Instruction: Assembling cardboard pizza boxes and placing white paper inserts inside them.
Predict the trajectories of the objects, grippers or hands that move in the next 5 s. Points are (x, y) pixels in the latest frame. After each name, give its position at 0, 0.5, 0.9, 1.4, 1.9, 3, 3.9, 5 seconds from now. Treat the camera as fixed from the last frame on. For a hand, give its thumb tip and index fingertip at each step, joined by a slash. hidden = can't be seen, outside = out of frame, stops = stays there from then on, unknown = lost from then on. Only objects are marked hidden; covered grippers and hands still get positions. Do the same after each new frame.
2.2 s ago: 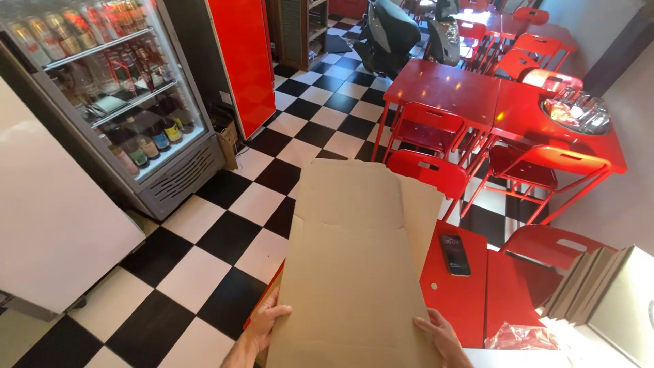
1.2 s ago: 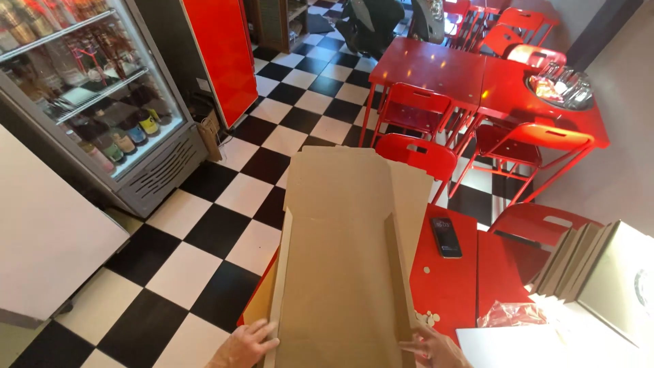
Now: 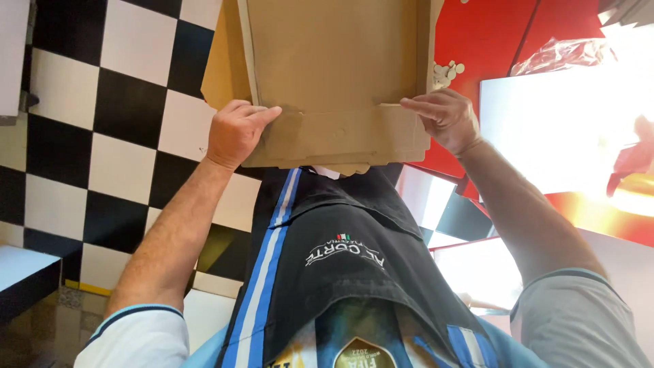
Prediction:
brown cardboard pizza box: (337, 66) (341, 60) (337, 61) (341, 50) (344, 57) (336, 54) (330, 34) (322, 22)
left hand: (265, 114)/(275, 107) (292, 156)/(282, 109) (286, 166)/(279, 117) (286, 116)/(277, 104) (297, 137)/(303, 121) (297, 143)/(284, 138) (311, 172)/(304, 131) (349, 146)/(343, 125)
right hand: (420, 110)/(403, 99) (426, 112)/(407, 103) (408, 163)/(402, 110) (415, 109)/(414, 105) (385, 123)/(392, 112) (375, 134)/(397, 127) (435, 93)/(436, 99) (505, 109)/(511, 105)

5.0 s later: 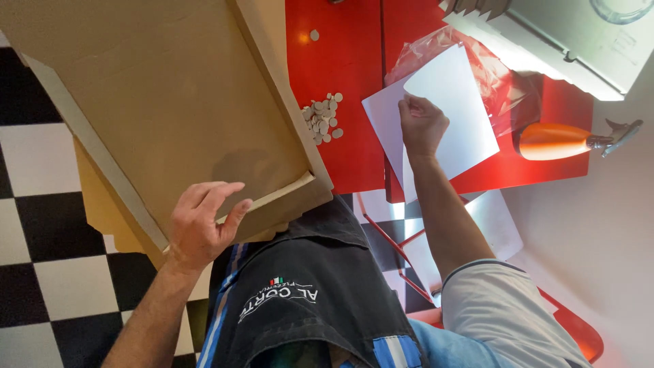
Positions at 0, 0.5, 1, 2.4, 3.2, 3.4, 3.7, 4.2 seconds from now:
brown cardboard pizza box: (169, 107) (148, 60) (179, 61) (178, 97) (205, 114) (196, 91) (164, 75) (182, 78)
white paper insert: (439, 118) (231, 104) (186, 124) (203, 173) (203, 173) (203, 173) (192, 149) (216, 163)
left hand: (251, 202)/(239, 184) (204, 136)/(215, 131) (159, 153)/(159, 155) (112, 106)/(121, 130) (90, 73)/(61, 48) (55, 50)/(54, 51) (52, 103)/(67, 82) (129, 115)/(115, 102)
right hand: (402, 106)/(406, 100) (237, 222)/(213, 203) (242, 179)/(234, 166) (242, 55)/(256, 54) (239, 3)/outside outside (252, 22)/(230, 4) (255, 40)/(247, 18)

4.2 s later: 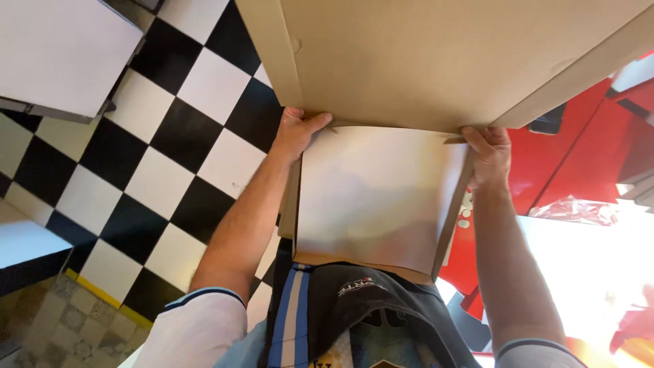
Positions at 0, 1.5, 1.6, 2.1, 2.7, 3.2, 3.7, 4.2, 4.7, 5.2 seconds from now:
brown cardboard pizza box: (388, 118) (398, 197) (395, 188) (401, 170) (398, 157) (391, 184) (397, 163) (399, 190) (386, 133) (584, 180)
left hand: (327, 116)/(326, 102) (312, 274)/(313, 197) (312, 268)/(314, 193) (333, 224)/(330, 170) (318, 177)/(312, 160) (305, 159)/(307, 126) (317, 115)/(311, 88) (334, 113)/(328, 96) (316, 135)/(320, 121) (459, 176)/(458, 155)
right hand: (465, 127)/(474, 109) (458, 322)/(477, 238) (453, 308)/(470, 230) (436, 256)/(465, 204) (448, 213)/(454, 208) (448, 243)/(449, 219) (434, 201)/(446, 181) (397, 191)/(457, 124) (436, 209)/(449, 187) (627, 316)/(591, 288)

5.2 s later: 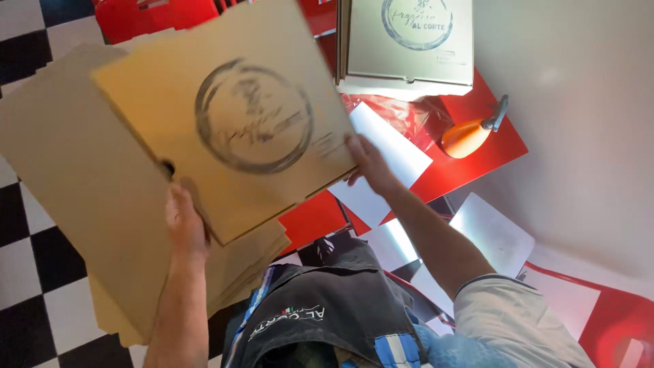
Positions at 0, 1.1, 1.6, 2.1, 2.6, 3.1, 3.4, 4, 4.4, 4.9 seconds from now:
brown cardboard pizza box: (107, 189) (169, 194) (166, 199) (165, 212) (168, 212) (176, 210) (177, 210) (172, 214) (173, 210) (179, 207)
left hand: (175, 188)/(183, 175) (157, 265)/(127, 273) (133, 265)/(125, 254) (140, 274)/(109, 259) (144, 301)/(143, 286) (161, 279)/(161, 268) (209, 300)/(175, 265) (187, 283)/(173, 276) (163, 275)/(155, 263) (201, 268)/(195, 258)
right hand: (352, 137)/(342, 142) (263, 195)/(265, 170) (266, 170)/(272, 164) (244, 183)/(228, 158) (267, 182)/(255, 182) (265, 184)/(245, 189) (274, 187)/(249, 194) (267, 205)/(253, 200) (253, 188)/(251, 184) (244, 223)/(233, 209)

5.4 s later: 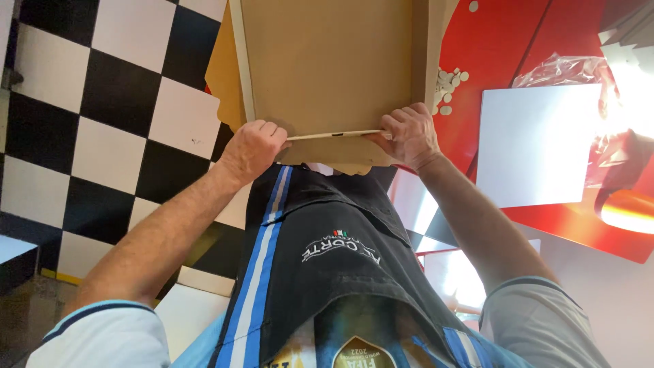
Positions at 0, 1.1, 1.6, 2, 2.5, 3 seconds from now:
brown cardboard pizza box: (332, 63) (312, 35) (295, 35) (287, 31) outside outside
white paper insert: (535, 145) (535, 145) (539, 144) (533, 142) (601, 41) (297, 4)
left hand: (289, 144)/(277, 141) (316, 170)/(308, 126) (320, 161)/(315, 130) (323, 163)/(318, 136) (342, 93)/(338, 61) (250, 65)/(251, 63)
right hand: (366, 136)/(387, 130) (434, 100)/(438, 106) (458, 122)/(466, 116) (472, 121)/(477, 119) (434, 110)/(438, 105) (302, 145)/(297, 122)

